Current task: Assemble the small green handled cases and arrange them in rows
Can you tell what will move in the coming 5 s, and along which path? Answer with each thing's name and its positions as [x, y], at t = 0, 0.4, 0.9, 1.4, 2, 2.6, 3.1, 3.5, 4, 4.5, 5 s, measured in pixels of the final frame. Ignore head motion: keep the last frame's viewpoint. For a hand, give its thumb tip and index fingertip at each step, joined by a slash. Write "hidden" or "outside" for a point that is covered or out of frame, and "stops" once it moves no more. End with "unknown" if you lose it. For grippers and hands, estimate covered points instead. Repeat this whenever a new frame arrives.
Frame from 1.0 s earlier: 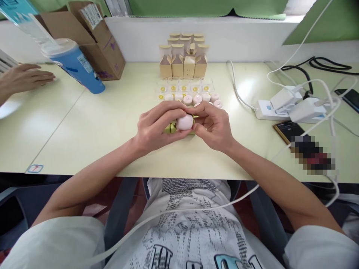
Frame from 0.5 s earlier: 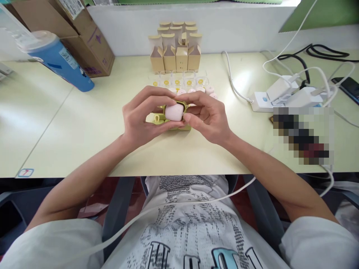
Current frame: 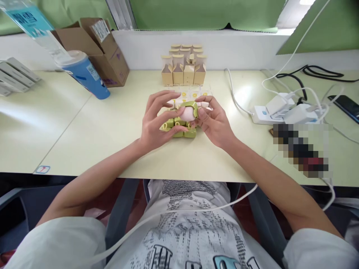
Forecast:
green handled case: [191, 107] [186, 111] [192, 107] [226, 112] [218, 118] stops
pink rounded insert: [188, 114] [186, 116] [194, 114] [206, 119] [217, 124] stops
green handled case: hidden hidden hidden [168, 114] [168, 114] [168, 114] [167, 116] [167, 115] [168, 115] [162, 115] [155, 113]
pink rounded insert: hidden hidden hidden [216, 110] [216, 110] [216, 110] [216, 110] [216, 110] [216, 109] [217, 111] [227, 104]
left hand: [188, 132]/[185, 115] [185, 122]/[189, 110] [183, 124]/[190, 113] [162, 103]/[162, 96] [161, 107]/[165, 105] [159, 115]/[167, 113] [161, 119]/[169, 116] [160, 117]/[169, 115] [163, 118]/[170, 115] [159, 120]/[160, 115] [155, 116]/[152, 109]
right hand: [197, 108]/[194, 100] [189, 117]/[179, 106] [198, 107]/[193, 104] [224, 119]/[220, 111] [220, 123]/[218, 117] [227, 109]/[215, 107] [227, 108]/[213, 106] [216, 112]/[215, 112] [217, 112]/[215, 113] [220, 112]/[216, 110] [225, 110]/[221, 101]

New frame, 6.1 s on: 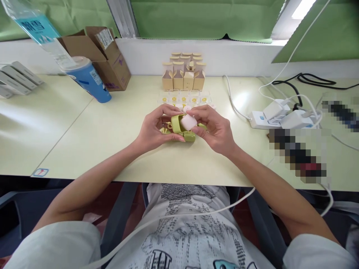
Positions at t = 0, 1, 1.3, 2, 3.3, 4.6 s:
green handled case: [177, 124] [177, 125] [177, 127] [178, 124] [174, 128] [189, 124]
pink rounded insert: [189, 122] [188, 124] [188, 126] [184, 122] [181, 128] [182, 124]
left hand: [186, 142]/[178, 117] [183, 152]/[177, 117] [182, 155]/[178, 118] [185, 136]/[187, 115] [190, 144]/[183, 122] [184, 138]/[184, 117]
right hand: [191, 130]/[185, 114] [189, 134]/[185, 118] [190, 137]/[184, 120] [187, 131]/[186, 116] [183, 136]/[185, 131] [189, 131]/[187, 121]

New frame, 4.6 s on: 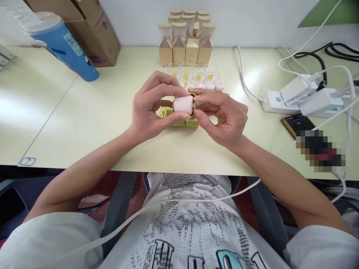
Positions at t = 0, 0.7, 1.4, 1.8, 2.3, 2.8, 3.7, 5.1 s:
green handled case: [224, 105] [224, 105] [224, 105] [224, 105] [224, 105] [226, 103] [231, 92] [195, 73]
green handled case: [192, 105] [228, 69] [253, 88] [240, 108] [237, 105] [241, 105] [244, 96] [209, 82]
pink rounded insert: [183, 105] [224, 57] hidden hidden [236, 111] hidden hidden hidden
left hand: [186, 123]/[186, 95] [182, 111]/[194, 104] [162, 92]/[171, 92] [162, 94]/[173, 97] [161, 93]/[171, 96] [152, 87]/[159, 88] [178, 94]/[183, 102] [159, 71]/[169, 80]
right hand: [193, 113]/[190, 101] [227, 67]/[224, 46] [244, 93]/[249, 87] [235, 114]/[238, 106] [226, 100]/[224, 101] [229, 97]/[235, 101] [236, 85]/[235, 93] [194, 69]/[200, 69]

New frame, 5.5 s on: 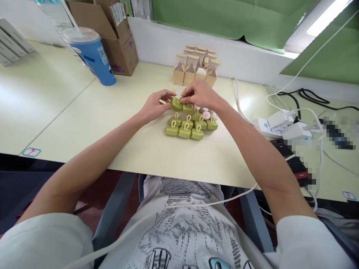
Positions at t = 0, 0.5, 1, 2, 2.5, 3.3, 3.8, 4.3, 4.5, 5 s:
green handled case: [197, 117] [197, 117] [197, 117] [197, 117] [197, 117] [207, 114] [219, 95] [207, 94] [214, 98] [224, 111]
white rounded insert: [214, 116] [214, 116] [214, 116] [214, 116] [215, 117] [214, 119] [209, 116] [219, 119] [226, 110] [228, 106]
left hand: [171, 107]/[177, 98] [179, 113]/[172, 104] [179, 112]/[174, 108] [178, 107]/[178, 103] [178, 112]/[178, 107] [191, 114]/[198, 115] [204, 105]/[215, 94] [194, 109]/[195, 86] [200, 114]/[200, 91] [210, 121]/[213, 102]
right hand: [179, 103]/[182, 104] [172, 101]/[182, 98] [180, 101]/[182, 101] [220, 111]/[212, 112] [219, 115]/[210, 115] [219, 116]/[214, 117] [212, 125]/[197, 125] [221, 125]/[214, 118] [223, 115]/[220, 107] [230, 117]/[227, 97]

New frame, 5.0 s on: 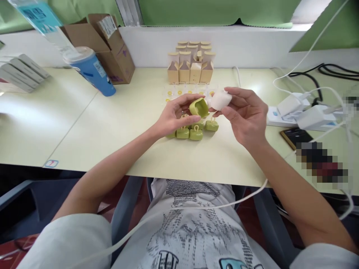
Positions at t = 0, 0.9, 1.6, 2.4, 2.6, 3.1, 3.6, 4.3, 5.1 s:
green handled case: [199, 108] [191, 113] [200, 109] [201, 113] [200, 111] [210, 116] [206, 119] [208, 119] [209, 122]
white rounded insert: [220, 100] [205, 113] [214, 108] [211, 110] [209, 107] [203, 111] [205, 112] [207, 113] [208, 115]
left hand: [203, 119]/[206, 98] [207, 125]/[205, 109] [204, 117]/[208, 99] [205, 117]/[203, 108] [204, 124]/[201, 105] [212, 112]/[205, 105] [214, 114]/[210, 107] [216, 115]/[213, 108] [216, 118]/[216, 110]
right hand: [222, 112]/[219, 89] [212, 117]/[206, 114] [212, 117]/[212, 95] [210, 117]/[207, 98] [209, 117]/[210, 99] [203, 122]/[210, 108] [208, 117]/[209, 110] [211, 119]/[213, 113] [211, 119]/[212, 115]

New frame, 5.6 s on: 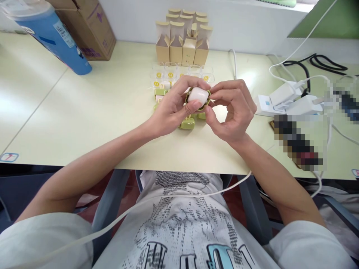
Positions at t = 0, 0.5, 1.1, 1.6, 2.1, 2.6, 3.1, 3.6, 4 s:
green handled case: [199, 105] [199, 106] [199, 100] [207, 95] [225, 68] [187, 88] [186, 95] stops
left hand: [206, 101]/[203, 89] [201, 100]/[208, 94] [202, 99]/[204, 88] [203, 106]/[207, 86] [171, 67]/[170, 63] [168, 92]/[170, 91] [170, 96]/[171, 94] [169, 98]/[170, 95] [166, 95]/[170, 94]
right hand: [200, 107]/[205, 99] [205, 111]/[203, 102] [192, 110]/[196, 83] [197, 110]/[203, 80] [213, 75]/[227, 41] [179, 96]/[183, 87] [182, 100]/[183, 92] [186, 101]/[184, 94] [189, 99]/[183, 93]

